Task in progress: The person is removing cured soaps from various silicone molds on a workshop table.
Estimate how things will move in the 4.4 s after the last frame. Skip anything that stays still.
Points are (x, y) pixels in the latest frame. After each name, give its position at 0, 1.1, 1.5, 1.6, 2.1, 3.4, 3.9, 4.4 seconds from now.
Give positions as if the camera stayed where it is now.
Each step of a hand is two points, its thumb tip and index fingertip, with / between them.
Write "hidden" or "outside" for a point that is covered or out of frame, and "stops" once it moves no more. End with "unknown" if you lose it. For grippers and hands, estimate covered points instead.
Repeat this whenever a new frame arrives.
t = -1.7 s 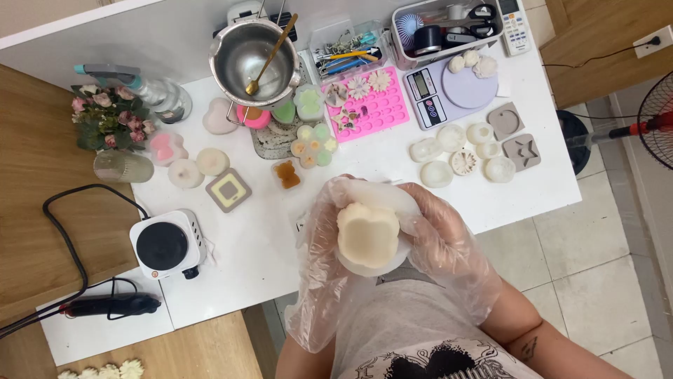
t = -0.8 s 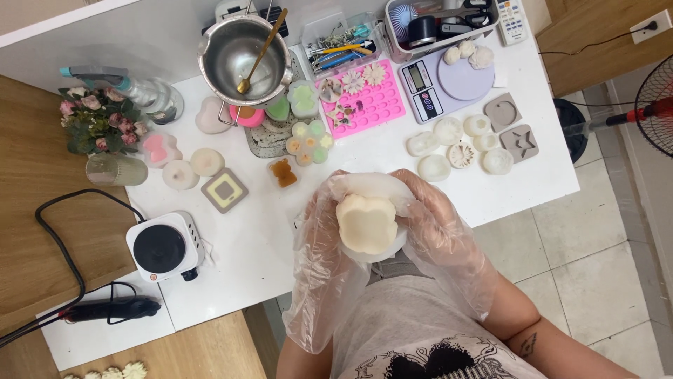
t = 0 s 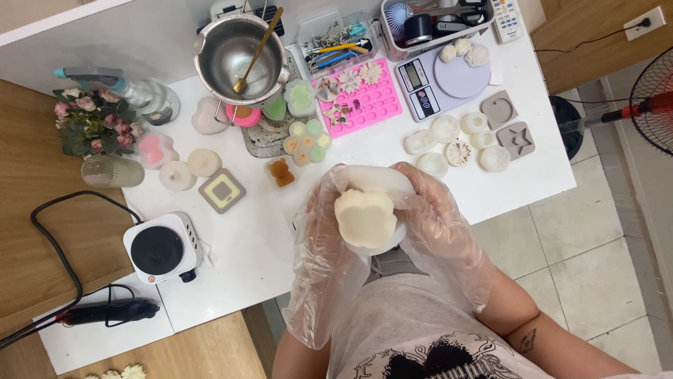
round translucent white flower mold: (372, 206) (348, 184) (346, 177) (352, 183) (370, 185) hidden hidden hidden
cream flower-shaped soap: (365, 218) (347, 164) (374, 166) (403, 159) (461, 184) (495, 116) (456, 74) (461, 68)
left hand: (330, 173)/(351, 161) (310, 173)/(328, 166) (335, 162)/(339, 178) (329, 167)/(341, 185) (352, 165)/(360, 163) unknown
right hand: (407, 198)/(382, 182) (349, 206)/(358, 130) (372, 194)/(371, 144) (420, 179)/(400, 130) (485, 210)/(469, 144) (491, 120)/(514, 112) (454, 82)/(474, 74) (458, 79)/(480, 70)

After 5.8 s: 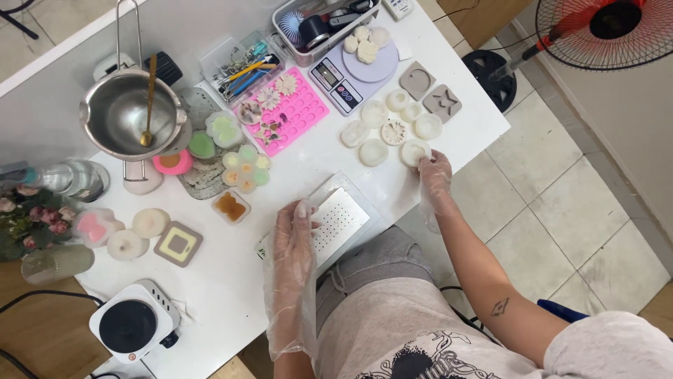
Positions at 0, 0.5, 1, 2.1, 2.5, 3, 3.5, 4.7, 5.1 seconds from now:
gray square frame silicone mold: (178, 243) (178, 243) (178, 243) (194, 233) (183, 265) (261, 232) (267, 217) (276, 219) (289, 246)
pale yellow square frame soap: (178, 243) (178, 243) (178, 243) (194, 233) (183, 265) (261, 232) (267, 218) (277, 220) (288, 245)
left hand: (299, 206)/(308, 205) (299, 239)/(297, 229) (285, 255)/(283, 260) (197, 231)/(182, 249) (177, 271)/(171, 264) (211, 249)/(227, 223) (218, 230)/(226, 203) (220, 225)/(231, 202) (242, 217)/(247, 197)
right hand: (421, 154)/(425, 151) (397, 133)/(415, 108) (211, 158)/(225, 121) (303, 135)/(300, 135) (250, 219)/(247, 218) (267, 209)/(260, 218) (280, 187)/(283, 195) (287, 175)/(276, 187) (267, 211)/(267, 219)

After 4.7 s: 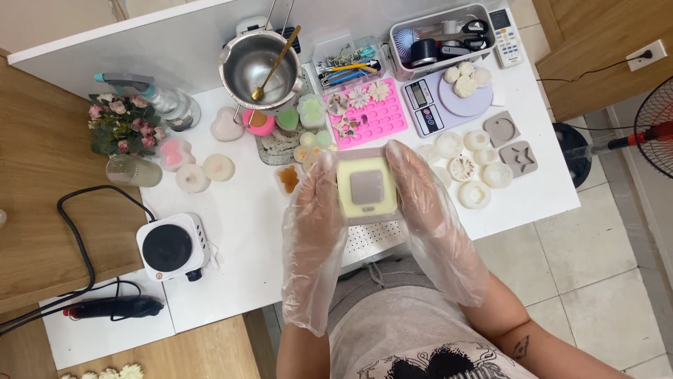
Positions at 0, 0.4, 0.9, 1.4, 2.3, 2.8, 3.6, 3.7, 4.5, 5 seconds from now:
gray square frame silicone mold: (366, 186) (369, 213) (352, 182) (356, 182) (363, 184) (363, 182) (365, 174) (365, 173) stops
pale yellow square frame soap: (366, 187) (369, 212) (352, 181) (356, 181) (365, 184) (365, 180) (366, 173) (366, 173) (367, 175) (374, 175)
left hand: (328, 171)/(336, 157) (349, 170)/(349, 159) (315, 175)/(327, 163) (320, 177)/(332, 167) (327, 188)/(344, 173) (330, 182)/(346, 171) (329, 174)/(346, 166) (332, 175)/(345, 163) (332, 173)/(350, 162) (336, 174)/(356, 165)
right hand: (395, 151)/(375, 160) (372, 173)/(360, 183) (379, 152)/(359, 159) (385, 149)/(363, 172) (396, 162)/(371, 152) (388, 163)/(366, 152) (395, 156)/(367, 145) (393, 154)/(365, 146) (389, 157)/(369, 145) (396, 159)/(378, 137)

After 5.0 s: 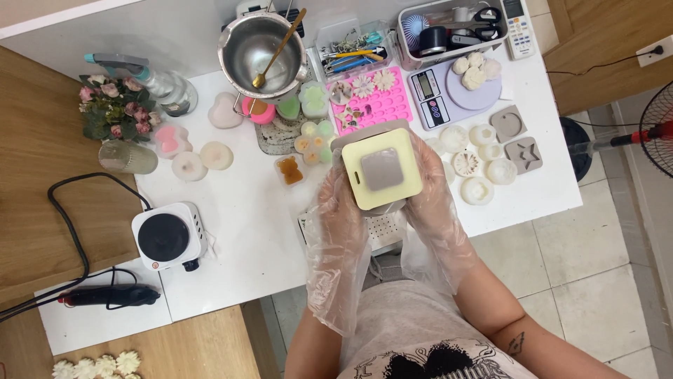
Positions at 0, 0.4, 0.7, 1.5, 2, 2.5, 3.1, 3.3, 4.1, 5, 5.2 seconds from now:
pale yellow square frame soap: (382, 168) (381, 169) (378, 168) (371, 172) (367, 169) (370, 177) (375, 175) (377, 176) (382, 161) (371, 163) (375, 164)
left hand: (341, 166)/(362, 157) (342, 164)/(363, 154) (339, 164)/(357, 151) (324, 166)/(355, 152) (371, 183)/(365, 159) (360, 189)/(362, 166) (354, 183)/(359, 161) (353, 185)/(353, 161) (360, 174)/(352, 146) (373, 167)/(362, 148) (355, 155)/(359, 146)
right hand: (406, 153)/(387, 128) (404, 150)/(387, 129) (401, 150)/(385, 129) (409, 145)/(386, 137) (379, 164)/(373, 143) (381, 188)/(375, 166) (377, 179)/(375, 153) (379, 179)/(376, 153) (385, 161)/(377, 144) (408, 159)/(387, 162) (406, 142)/(381, 144)

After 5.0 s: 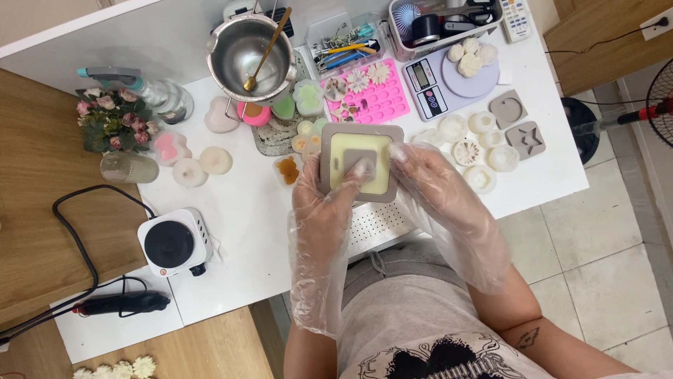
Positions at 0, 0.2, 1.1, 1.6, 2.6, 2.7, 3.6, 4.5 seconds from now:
gray square frame silicone mold: (361, 163) (365, 163) (368, 172) (369, 172) (379, 175) (378, 175) (376, 175) (370, 175)
pale yellow square frame soap: (361, 163) (364, 163) (369, 172) (369, 172) (380, 175) (380, 175) (377, 174) (371, 175)
left hand: (361, 167)/(351, 148) (343, 155)/(348, 146) (321, 160)/(348, 151) (326, 161)/(344, 150) (337, 163)/(354, 150) (338, 164)/(352, 150) (350, 169)/(346, 149) (342, 165)/(347, 151)
right hand: (398, 157)/(377, 161) (393, 140)/(370, 143) (401, 142)/(373, 144) (400, 141)/(372, 133) (398, 139)/(382, 133) (396, 140)/(381, 134) (395, 146)/(375, 143) (389, 139)/(374, 140)

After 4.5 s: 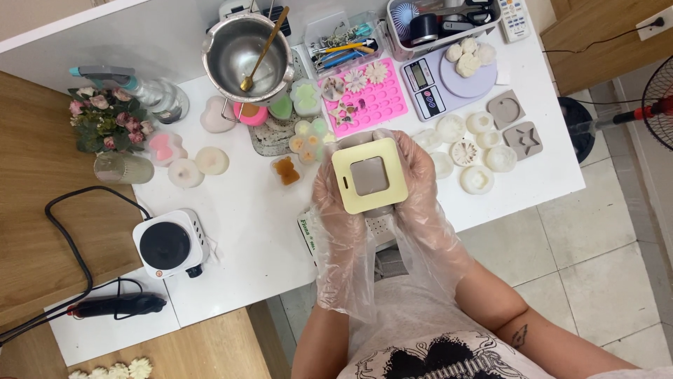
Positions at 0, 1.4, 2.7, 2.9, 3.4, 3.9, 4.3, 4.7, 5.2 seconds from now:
gray square frame silicone mold: (369, 176) (352, 197) (306, 221) (304, 217) (321, 202) (457, 195) (544, 175) (539, 175) (509, 193)
pale yellow square frame soap: (369, 176) (366, 219) (362, 110) (360, 110) (369, 110) stops
left hand: (341, 166)/(345, 151) (329, 185)/(329, 176) (281, 209)/(276, 220) (278, 205)/(280, 213) (295, 199)/(289, 200) (416, 198)/(414, 196) (383, 207)/(384, 206) (325, 234)/(327, 237) unknown
right hand: (388, 140)/(373, 140) (383, 244)/(369, 221) (369, 124)/(361, 98) (369, 125)/(361, 100) (358, 171)/(355, 156) (471, 203)/(465, 193) (546, 186)/(545, 189) (561, 178)/(576, 183) (420, 152)/(417, 139)

